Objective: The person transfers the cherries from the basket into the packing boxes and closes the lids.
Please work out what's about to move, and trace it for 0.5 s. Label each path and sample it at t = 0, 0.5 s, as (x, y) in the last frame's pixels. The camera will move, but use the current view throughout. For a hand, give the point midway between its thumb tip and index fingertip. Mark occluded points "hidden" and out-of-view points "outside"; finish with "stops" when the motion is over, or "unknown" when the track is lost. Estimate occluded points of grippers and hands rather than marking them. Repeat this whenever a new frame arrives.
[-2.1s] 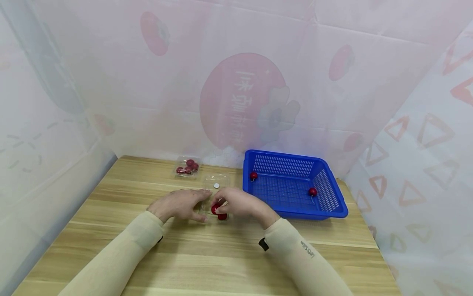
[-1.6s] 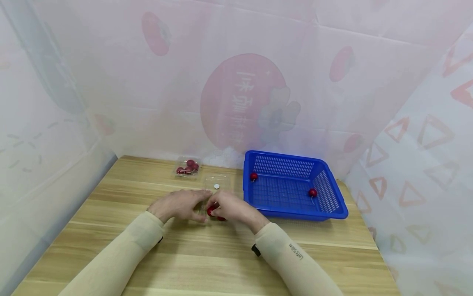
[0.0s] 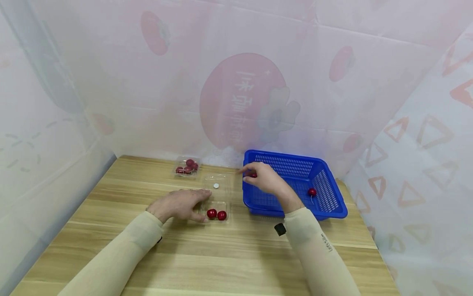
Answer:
right hand: (235, 176) (243, 169)

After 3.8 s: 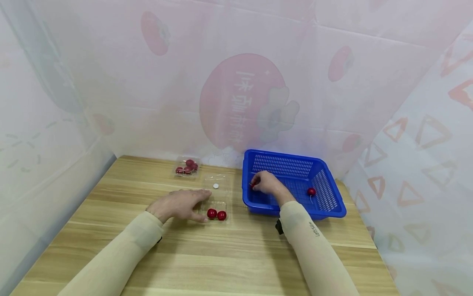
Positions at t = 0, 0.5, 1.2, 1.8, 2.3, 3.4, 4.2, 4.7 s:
red cherry: (253, 186) (255, 185) (255, 178) (241, 180) (229, 188) (219, 204) stops
right hand: (246, 186) (248, 184) (246, 178) (233, 181) (222, 188) (216, 203) (228, 180) unknown

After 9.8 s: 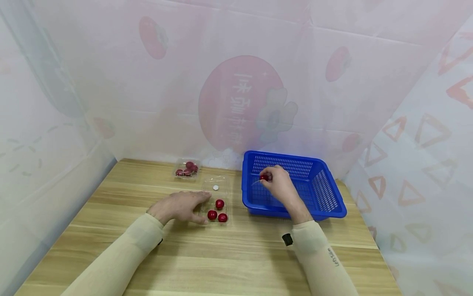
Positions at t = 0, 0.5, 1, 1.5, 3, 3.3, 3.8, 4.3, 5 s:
red cherry: (265, 177) (254, 177) (238, 184) (223, 194) (214, 217) stops
clear plastic clamshell box: (217, 203) (217, 203) (217, 203) (214, 204) (208, 206) (207, 206) (209, 203) (208, 203) (207, 209)
left hand: (204, 208) (204, 208) (204, 208) (202, 210) (194, 198) (189, 185) (193, 182) (190, 180) (189, 189)
right hand: (255, 179) (244, 179) (228, 186) (215, 196) (208, 217) (210, 217) (210, 218) (211, 218) (214, 217)

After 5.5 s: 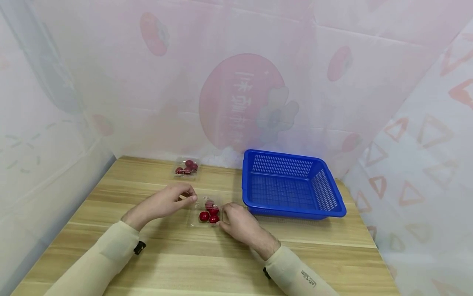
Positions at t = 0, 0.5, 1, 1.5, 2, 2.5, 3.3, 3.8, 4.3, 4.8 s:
clear plastic clamshell box: (207, 211) (210, 212) (211, 211) (212, 210) (211, 209) (212, 207) (212, 206) (210, 204) (202, 202) (189, 197)
left hand: (191, 199) (191, 210) (192, 211) (193, 210) (189, 210) (190, 208) (190, 205) (200, 203) (199, 205) (189, 199)
right hand: (215, 218) (216, 220) (218, 212) (217, 208) (217, 208) (218, 206) (219, 205) (215, 207) (211, 207) (210, 205)

